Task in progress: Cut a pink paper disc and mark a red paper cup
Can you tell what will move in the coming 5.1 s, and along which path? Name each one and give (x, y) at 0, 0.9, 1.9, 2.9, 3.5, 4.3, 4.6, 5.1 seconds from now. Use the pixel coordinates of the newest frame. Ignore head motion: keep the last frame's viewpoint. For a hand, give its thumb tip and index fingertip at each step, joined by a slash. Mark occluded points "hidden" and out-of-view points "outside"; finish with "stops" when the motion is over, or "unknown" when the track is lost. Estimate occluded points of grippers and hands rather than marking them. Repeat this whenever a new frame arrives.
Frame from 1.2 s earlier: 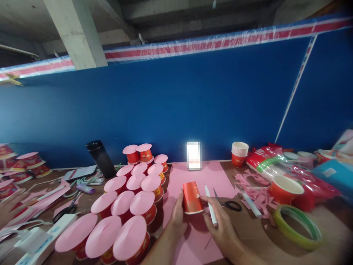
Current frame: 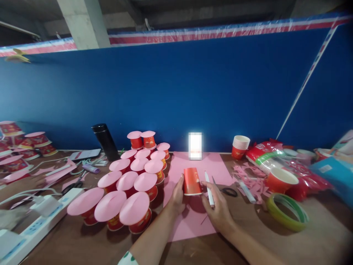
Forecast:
white marker pen: (209, 188) (209, 188) (210, 189) (218, 191) stops
right hand: (205, 195)/(202, 184) (205, 195)/(202, 184) (204, 194)/(203, 184) (214, 192)/(209, 184) stops

